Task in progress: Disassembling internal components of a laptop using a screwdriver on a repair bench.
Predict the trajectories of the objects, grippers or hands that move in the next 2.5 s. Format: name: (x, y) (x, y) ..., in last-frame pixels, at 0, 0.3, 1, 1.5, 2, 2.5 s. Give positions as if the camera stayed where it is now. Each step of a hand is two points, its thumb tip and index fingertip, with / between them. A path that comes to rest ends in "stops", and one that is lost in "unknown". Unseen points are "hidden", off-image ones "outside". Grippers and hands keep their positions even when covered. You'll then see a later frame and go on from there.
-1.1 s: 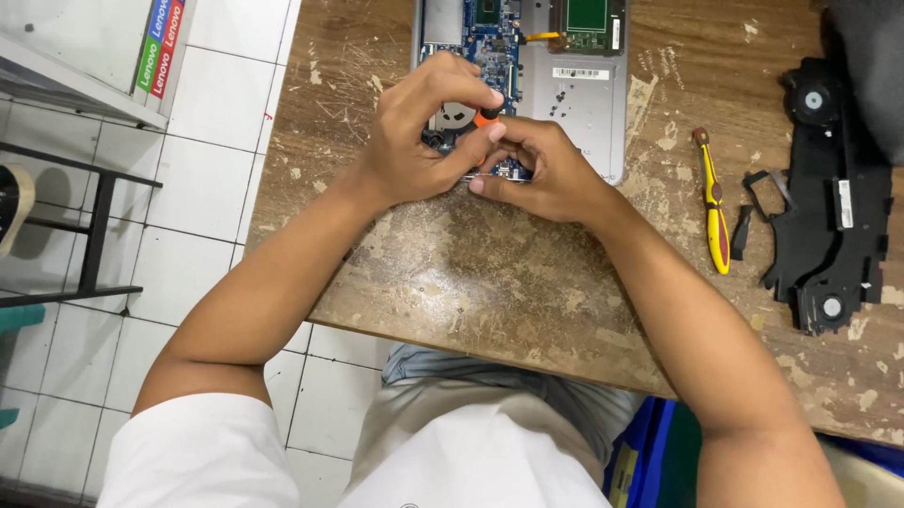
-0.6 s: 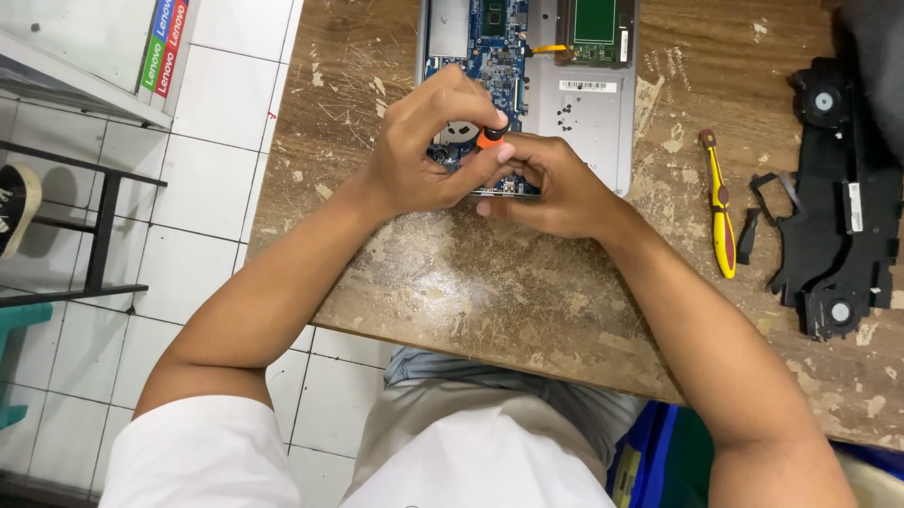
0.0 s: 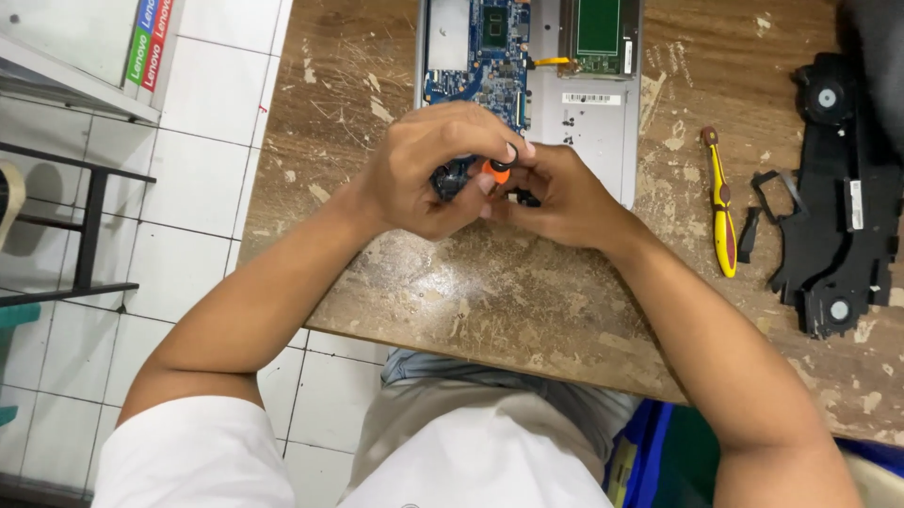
left hand: (500, 175)/(515, 162) (514, 175)/(511, 158) (514, 168)/(501, 151) (497, 168)/(512, 146) (519, 168)/(506, 141) (486, 156)/(505, 143)
right hand: (484, 216)/(472, 185) (482, 202)/(484, 188) (471, 222)/(472, 194) (481, 199)/(474, 180) (470, 203)/(467, 175) (488, 192)/(480, 194)

